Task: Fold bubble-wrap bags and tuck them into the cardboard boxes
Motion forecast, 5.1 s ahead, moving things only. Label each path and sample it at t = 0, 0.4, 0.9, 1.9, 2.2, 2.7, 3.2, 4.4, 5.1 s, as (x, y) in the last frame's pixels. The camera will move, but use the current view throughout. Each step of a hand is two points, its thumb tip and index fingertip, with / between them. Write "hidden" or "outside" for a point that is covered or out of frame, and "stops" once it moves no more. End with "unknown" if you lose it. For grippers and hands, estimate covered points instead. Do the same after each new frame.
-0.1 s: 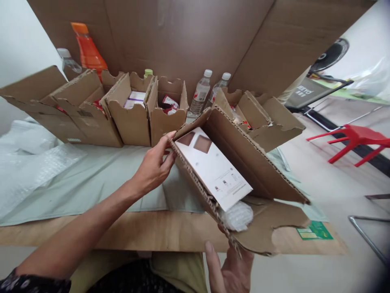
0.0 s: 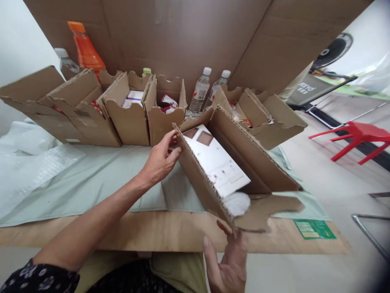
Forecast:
cardboard box with white carton: (229, 173) (225, 166) (222, 153) (207, 129) (208, 126) (208, 98) stops
rolled bubble-wrap bag: (236, 204) (243, 185) (228, 176) hidden hidden hidden hidden hidden hidden
cardboard box with red pouch: (168, 110) (168, 110) (168, 110) (168, 110) (168, 110) (168, 110) (168, 110) (210, 182) (185, 138)
left hand: (180, 148)/(182, 131) (192, 159)/(185, 137) (200, 172)/(196, 144) (186, 168)/(180, 147) (188, 172)/(185, 150) (190, 174)/(187, 154) (188, 174)/(190, 157) (151, 210)/(138, 179) (143, 180)/(130, 155)

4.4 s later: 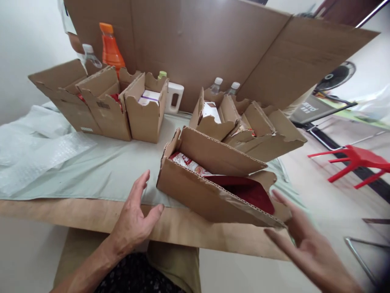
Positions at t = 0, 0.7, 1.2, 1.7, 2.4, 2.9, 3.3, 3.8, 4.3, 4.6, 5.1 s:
cardboard box with red pouch: (216, 179) (197, 138) (181, 138) stops
bubble-wrap bag: (55, 156) (55, 156) (68, 149) (127, 168) (162, 203) (174, 214) (165, 216) (170, 208) (167, 210) (165, 212) (164, 221)
left hand: (158, 200)/(148, 170) (151, 172)/(141, 148) (54, 158)/(58, 152) (89, 177)/(97, 177) (139, 185)/(140, 183) (160, 206)/(166, 206) (165, 177)/(168, 178) (163, 209)/(171, 198) (157, 214)/(157, 189) (148, 249)/(155, 213) (129, 241)/(140, 221)
right hand: (262, 219)/(267, 188) (199, 169)/(202, 165) unknown

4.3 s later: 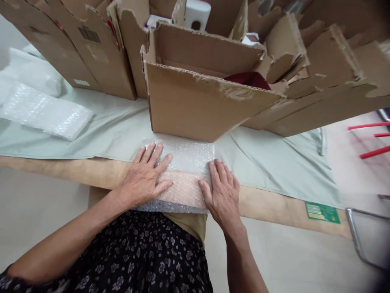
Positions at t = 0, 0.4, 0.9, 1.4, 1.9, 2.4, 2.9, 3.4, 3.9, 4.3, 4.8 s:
bubble-wrap bag: (179, 176) (176, 181) (178, 196) (179, 177) (179, 173) (178, 191) (188, 191) (182, 176) (182, 177) (174, 182) (175, 170)
left hand: (170, 180)/(170, 156) (162, 209)/(168, 180) (143, 202)/(153, 187) (148, 168)/(148, 157) (146, 169)/(143, 175) (159, 149)/(161, 151) (179, 196)/(190, 182) (166, 192)/(172, 170) (164, 199)/(173, 185) (165, 189)/(172, 180) (154, 183)/(153, 165)
right hand: (202, 179)/(208, 162) (200, 213)/(207, 189) (215, 212)/(209, 210) (207, 177)/(213, 171) (204, 177)/(209, 179) (191, 222)/(201, 201) (185, 234)/(178, 222) (197, 217)/(205, 185) (184, 201)/(177, 192) (192, 192)/(189, 182) (187, 182)/(182, 174)

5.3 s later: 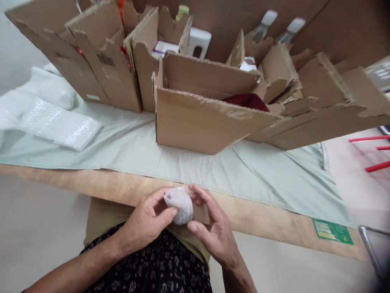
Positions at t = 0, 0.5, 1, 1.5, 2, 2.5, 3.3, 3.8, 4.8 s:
cardboard box with red pouch: (208, 107) (208, 107) (206, 107) (206, 107) (210, 110) (201, 137) (195, 152) (182, 125) (198, 104)
bubble-wrap bag: (179, 205) (236, 195) (242, 109) (195, 119) (197, 136) (198, 155) (202, 166) (201, 128) (214, 101)
left hand: (176, 207)/(184, 196) (183, 114)/(193, 91) (176, 127)/(188, 125) (174, 131)/(185, 128) (158, 133)/(144, 93) (156, 170)/(149, 148) (157, 202)/(138, 174) (182, 207)/(169, 169) (194, 177)/(208, 147)
right hand: (186, 214)/(189, 188) (241, 196)/(239, 191) (247, 101)/(238, 108) (209, 115)/(204, 116) (303, 138)/(302, 130) (225, 165)/(225, 162) (236, 169)/(233, 156) (221, 108)/(225, 84) (217, 120)/(209, 115)

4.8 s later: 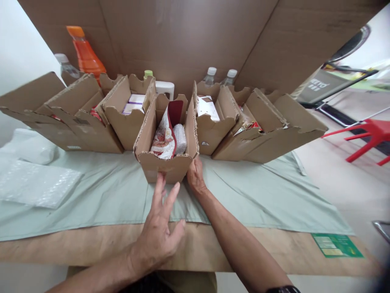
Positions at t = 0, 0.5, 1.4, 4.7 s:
cardboard box with red pouch: (168, 142) (174, 118) (168, 106) (168, 106)
bubble-wrap bag: (180, 138) (182, 109) hidden (165, 121)
long bubble-wrap bag: (38, 183) (38, 183) (38, 183) (142, 219)
left hand: (175, 215)/(179, 184) (180, 172)/(178, 153) (164, 234)/(170, 214) (160, 257)/(160, 236)
right hand: (189, 151)/(183, 147) (191, 151)/(189, 149) (137, 126)/(134, 101) (155, 276)/(148, 261)

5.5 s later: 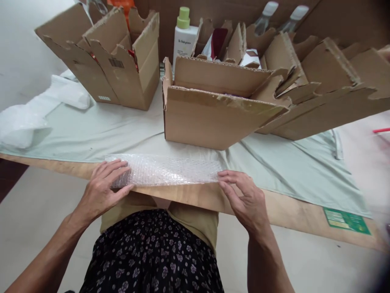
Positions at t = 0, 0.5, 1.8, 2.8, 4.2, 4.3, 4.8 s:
long bubble-wrap bag: (166, 170) (165, 178) (175, 173) (178, 174) (178, 181) (178, 187) (149, 169)
left hand: (130, 180)/(131, 170) (122, 175)/(128, 174) (129, 144)/(126, 132) (140, 193)/(149, 172) (128, 158)/(125, 158) (121, 149)/(120, 147) (147, 144)/(152, 138)
right hand: (219, 180)/(216, 181) (200, 193)/(197, 188) (227, 157)/(231, 152) (223, 210)/(219, 195) (227, 188)/(229, 189) (219, 202)/(221, 191) (164, 214)/(157, 197)

